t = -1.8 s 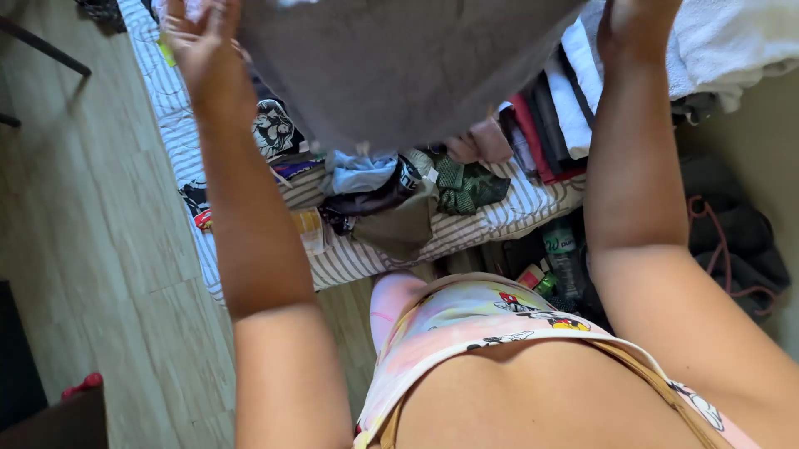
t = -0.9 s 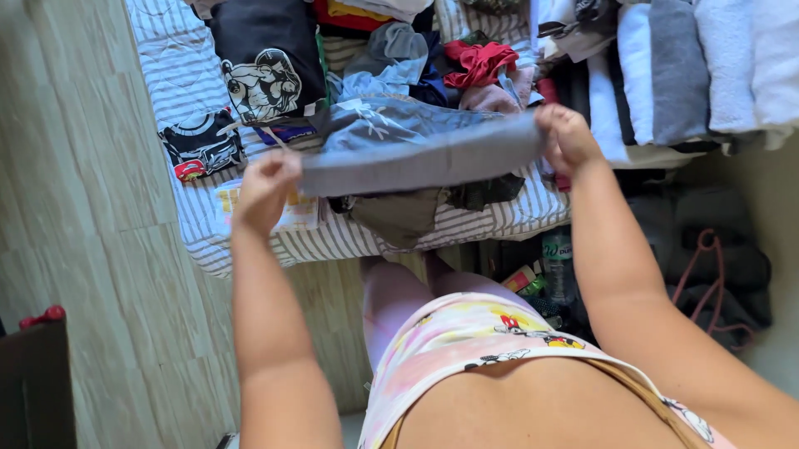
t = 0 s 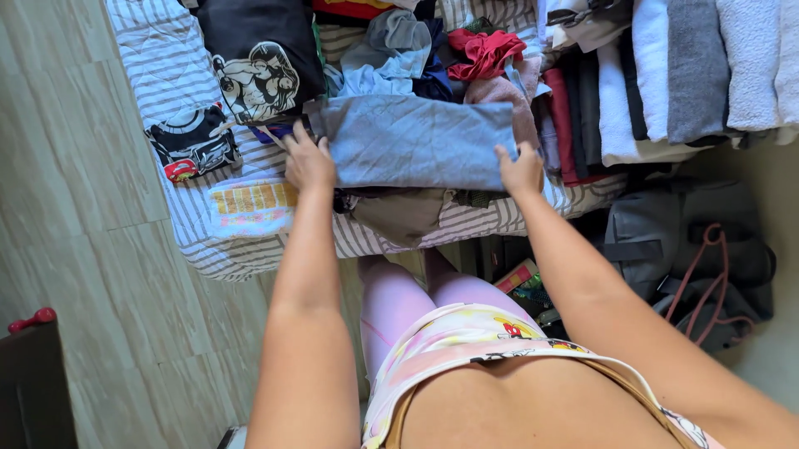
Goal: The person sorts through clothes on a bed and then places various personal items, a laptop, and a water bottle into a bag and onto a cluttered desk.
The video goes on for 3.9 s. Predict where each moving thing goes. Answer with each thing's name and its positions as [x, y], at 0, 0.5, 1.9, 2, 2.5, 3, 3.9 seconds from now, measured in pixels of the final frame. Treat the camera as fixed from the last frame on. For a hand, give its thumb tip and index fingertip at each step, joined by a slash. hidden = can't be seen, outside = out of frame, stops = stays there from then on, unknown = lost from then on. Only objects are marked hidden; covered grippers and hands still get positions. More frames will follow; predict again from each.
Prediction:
gray t-shirt: [418, 143] [470, 111] [398, 178] [395, 154] [391, 66] [397, 169] [405, 168]
left hand: [328, 135]/[305, 122] [413, 166]/[411, 120] [335, 200]/[296, 123] [349, 184]/[338, 125] [332, 117]/[338, 112] [374, 203]/[386, 211] [362, 170]/[347, 169]
right hand: [500, 145]/[517, 150] [550, 108]/[566, 84] [393, 175]/[366, 151] [405, 125]/[365, 108] [445, 77]/[435, 60] [442, 235]/[424, 206] [421, 163]/[440, 148]

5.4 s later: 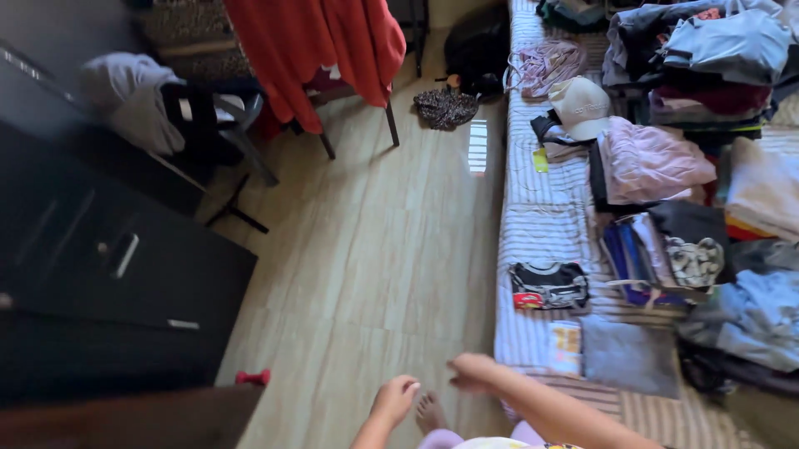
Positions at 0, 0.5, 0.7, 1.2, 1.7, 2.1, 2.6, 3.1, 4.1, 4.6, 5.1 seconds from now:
left hand: [419, 384]/[414, 386] [447, 442]/[440, 427] [455, 439]/[448, 424] [521, 424]/[515, 411] outside outside outside outside outside outside outside
right hand: [457, 387]/[456, 375] [489, 400]/[491, 392] [495, 396]/[500, 394] outside outside outside outside outside outside outside outside

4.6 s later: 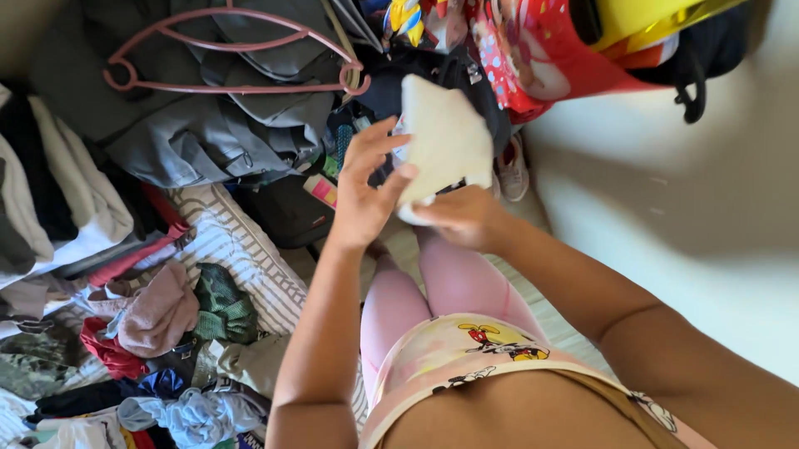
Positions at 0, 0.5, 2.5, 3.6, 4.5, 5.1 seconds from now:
white cloth pouch: [443, 143] [368, 262] [256, 253] [306, 252] [303, 199] [298, 222]
pink zip packet: [429, 150] [429, 150] [429, 150] [429, 150] [406, 154] [359, 172]
left hand: [412, 170]/[408, 145] [341, 274]/[340, 259] [269, 282]/[244, 233] [310, 287]/[283, 234] [306, 227]/[270, 191] [351, 196]/[352, 195]
right hand: [443, 219]/[420, 214] [395, 267]/[384, 265] unknown

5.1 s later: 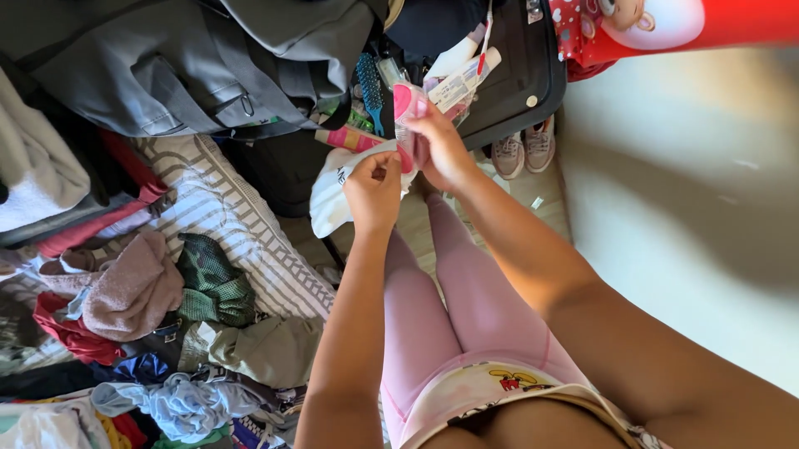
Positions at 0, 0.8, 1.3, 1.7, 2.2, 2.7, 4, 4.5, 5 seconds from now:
white cloth pouch: [337, 190] [349, 186] [352, 194] [394, 183] [391, 196] [403, 157] [398, 189] [395, 193] [405, 174]
pink zip packet: [408, 125] [419, 172] [400, 131] [393, 103] [407, 118] [388, 169] [391, 190] [385, 177] [392, 156]
left hand: [396, 157]/[395, 156] [396, 180]/[380, 166] [399, 147]/[369, 120] [368, 125]/[360, 124] [376, 130]/[387, 133] [364, 168]/[370, 180] [376, 146]/[374, 148] [375, 140]/[373, 142] [365, 142]/[362, 145]
right hand: [413, 121]/[404, 100] [422, 164]/[420, 154] [409, 130]/[409, 120] [412, 110]/[410, 100] [421, 120]/[432, 85] [389, 197]/[381, 191] [403, 189]/[389, 180] [378, 170]/[379, 165] [449, 132]/[448, 126]

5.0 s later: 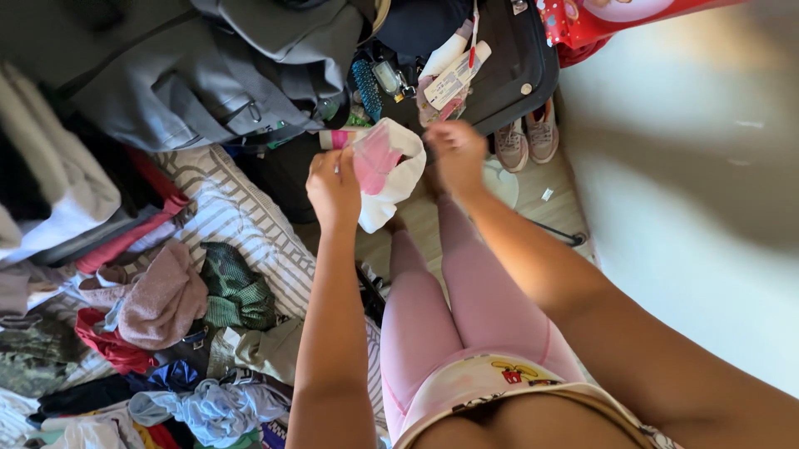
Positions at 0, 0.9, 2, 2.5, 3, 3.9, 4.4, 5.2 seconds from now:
white cloth pouch: [391, 178] [380, 178] [360, 158] [364, 165] [383, 210] [370, 216] [364, 200] [345, 178]
pink zip packet: [375, 162] [375, 153] [385, 161] [392, 172] [402, 188] hidden hidden hidden
Hello Kitty plastic bag: [439, 105] [454, 79] [453, 81] [460, 110] [371, 143] [371, 175] [362, 170] [393, 153]
white toothpaste tube: [456, 76] [475, 29] [500, 51] stops
left hand: [350, 152]/[348, 155] [345, 152]/[352, 169] [367, 158]/[360, 163] [366, 161]/[366, 156] [370, 176]/[372, 163] [372, 186]/[375, 191] [368, 173]/[332, 150] [372, 164]/[369, 163]
right hand: [431, 136]/[430, 130] [459, 98]/[461, 93] [468, 90]/[480, 87] [476, 121]/[483, 118] [398, 147]/[402, 147] [390, 170]/[393, 154] [390, 153]/[389, 152] [392, 141]/[386, 137]

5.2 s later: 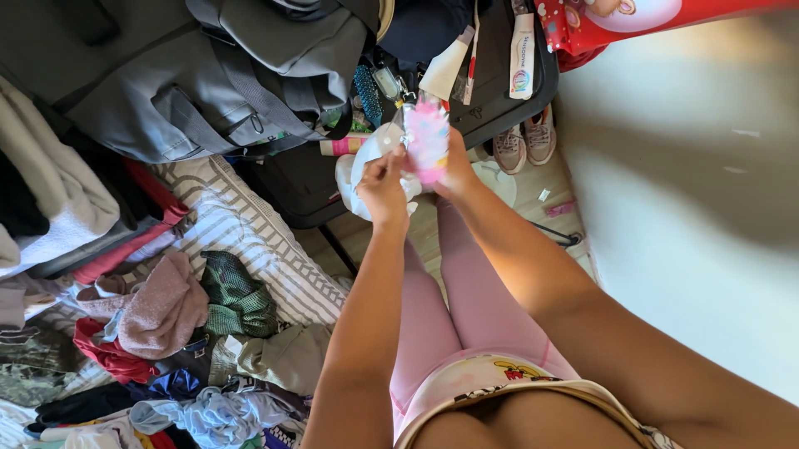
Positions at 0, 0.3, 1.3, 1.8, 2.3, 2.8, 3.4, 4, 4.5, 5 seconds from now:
white cloth pouch: [372, 168] [378, 194] [401, 159] [394, 192] [399, 210] [407, 220] [404, 215] [382, 189] [349, 204] [323, 208]
Hello Kitty plastic bag: [426, 143] [393, 160] [384, 122] [387, 152] [383, 192] [405, 176] [432, 158] [459, 158] hidden hidden
left hand: [401, 155]/[395, 154] [340, 161]/[343, 165] [352, 130]/[356, 118] [373, 144]/[370, 118] [384, 179]/[385, 149] [396, 184]/[391, 150] [401, 181]/[375, 142] [348, 219]/[343, 201] [365, 274]/[365, 232] [331, 267]/[301, 227]
right hand: [422, 133]/[416, 128] [434, 162]/[433, 157] [480, 106]/[477, 97] [395, 147]/[379, 129] [389, 197]/[371, 188] [412, 190]/[402, 181] [446, 144]/[469, 94] [463, 164]/[467, 158] [359, 207]/[352, 200] [381, 160]/[380, 158]

